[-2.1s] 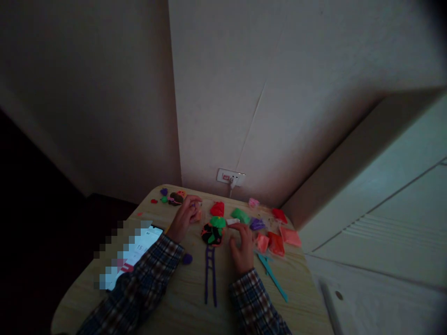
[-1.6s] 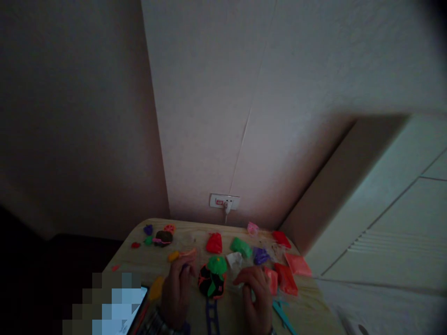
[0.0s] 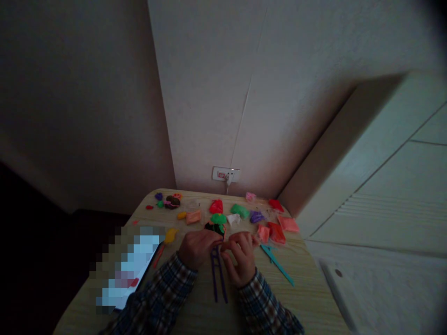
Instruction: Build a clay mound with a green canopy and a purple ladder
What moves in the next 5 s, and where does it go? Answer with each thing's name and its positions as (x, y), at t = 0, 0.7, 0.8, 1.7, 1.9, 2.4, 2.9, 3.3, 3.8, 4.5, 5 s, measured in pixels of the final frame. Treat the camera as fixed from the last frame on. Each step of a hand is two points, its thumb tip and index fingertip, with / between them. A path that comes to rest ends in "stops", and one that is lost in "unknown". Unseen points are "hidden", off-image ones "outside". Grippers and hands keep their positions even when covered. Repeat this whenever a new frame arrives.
small purple clay piece: (221, 245) (228, 241) (229, 242) (210, 232) (205, 234) hidden hidden hidden hidden hidden hidden
left hand: (222, 239)/(221, 241) (223, 245)/(231, 242) (224, 246)/(230, 247) (205, 233)/(210, 229) (203, 234)/(202, 233) (197, 238)/(205, 232) (199, 251)/(210, 249) (219, 262)/(216, 260) (217, 263)/(218, 266) (212, 260)/(213, 262) (211, 267)/(211, 270)
right hand: (226, 252)/(222, 250) (228, 246)/(227, 250) (228, 247)/(227, 250) (234, 239)/(229, 240) (234, 240)/(233, 242) (230, 244)/(231, 248) (225, 251)/(227, 257) (221, 255)/(223, 262) (221, 258)/(221, 262) (226, 264)/(224, 268) (225, 265)/(225, 270)

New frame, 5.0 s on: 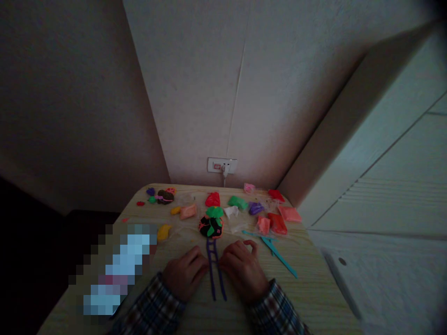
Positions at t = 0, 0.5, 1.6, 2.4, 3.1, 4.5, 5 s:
left hand: (206, 263)/(207, 266) (211, 270)/(210, 267) (205, 261)/(213, 262) (213, 264)/(211, 260) (212, 267)/(219, 260) (200, 253)/(204, 252) (198, 253)/(206, 251)
right hand: (222, 260)/(222, 266) (217, 261)/(220, 268) (217, 266)/(215, 269) (216, 264)/(215, 267) (218, 269)/(215, 272) (222, 257)/(225, 260) (225, 257)/(221, 252)

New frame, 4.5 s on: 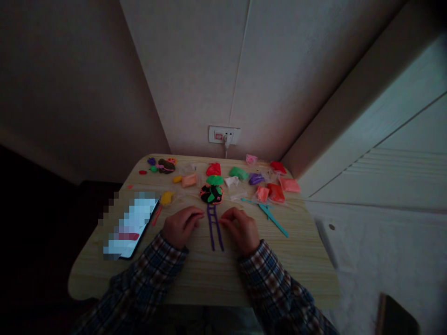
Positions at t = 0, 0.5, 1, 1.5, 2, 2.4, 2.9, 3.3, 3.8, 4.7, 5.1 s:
left hand: (199, 214)/(203, 214) (198, 214)/(205, 213) (209, 221)/(211, 220) (215, 227)/(216, 225) (210, 223)/(212, 224) (212, 223)/(209, 227) (213, 224)/(212, 224) (211, 224)/(213, 224) (213, 224)/(214, 222) (208, 222)/(207, 221) (210, 225)/(208, 225)
right hand: (220, 219)/(222, 221) (223, 218)/(219, 214) (222, 220)/(215, 210) (215, 225)/(210, 212) (216, 224)/(213, 223) (215, 224)/(214, 224) (216, 223)/(215, 224) (216, 223)/(215, 223) (217, 223)/(215, 222) (218, 224)/(217, 225) (217, 225)/(217, 226)

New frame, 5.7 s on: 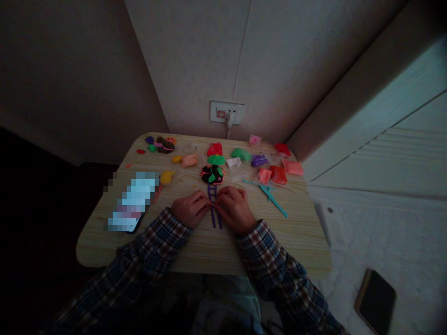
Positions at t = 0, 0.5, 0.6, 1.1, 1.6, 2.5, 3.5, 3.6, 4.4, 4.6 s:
left hand: (212, 205)/(211, 205) (212, 206)/(211, 206) (212, 206)/(211, 206) (209, 205)/(209, 205) (212, 207)/(213, 207) (209, 203)/(211, 200) (203, 215)/(211, 214) (203, 216)/(211, 215) (202, 211)/(210, 208) (203, 210)/(210, 207)
right hand: (216, 205)/(215, 206) (215, 206)/(214, 205) (216, 205)/(214, 205) (222, 201)/(221, 203) (221, 202)/(219, 204) (226, 197)/(223, 199) (230, 214)/(216, 211) (228, 212)/(216, 210) (214, 209)/(212, 207) (214, 208)/(212, 208)

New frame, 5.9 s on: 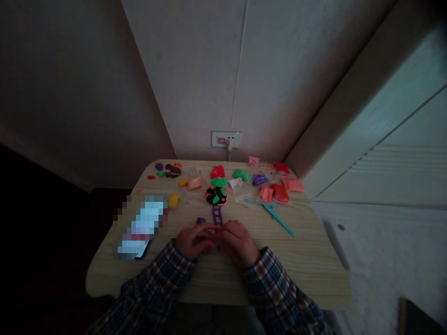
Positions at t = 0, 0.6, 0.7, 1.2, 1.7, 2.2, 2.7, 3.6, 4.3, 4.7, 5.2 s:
left hand: (216, 244)/(218, 230) (218, 244)/(209, 244) (216, 239)/(211, 242) (206, 222)/(209, 224) (205, 223)/(208, 223) (205, 223)/(208, 223) (205, 222)/(209, 223) (206, 224)/(210, 224) stops
right hand: (217, 240)/(213, 242) (215, 243)/(214, 242) (217, 240)/(216, 241) (225, 230)/(219, 231) (232, 222)/(225, 221) (232, 222)/(228, 225) (233, 221)/(229, 224) (232, 221)/(228, 219) (231, 224)/(227, 216) (230, 224)/(226, 225) (226, 229)/(225, 230)

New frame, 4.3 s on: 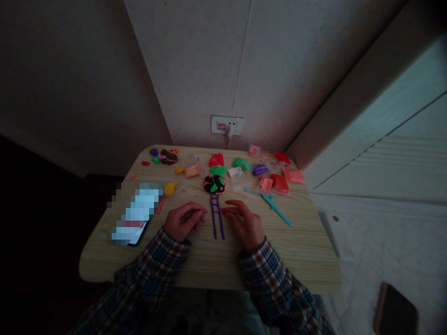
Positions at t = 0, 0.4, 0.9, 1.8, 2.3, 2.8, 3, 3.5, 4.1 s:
right hand: (228, 213)/(224, 205) (226, 213)/(223, 214) (223, 217)/(222, 219) (219, 219)/(217, 219) (220, 218)/(217, 219) (217, 217)/(215, 217) (217, 217)/(216, 216) (216, 216)/(214, 215) (224, 212)/(222, 214)

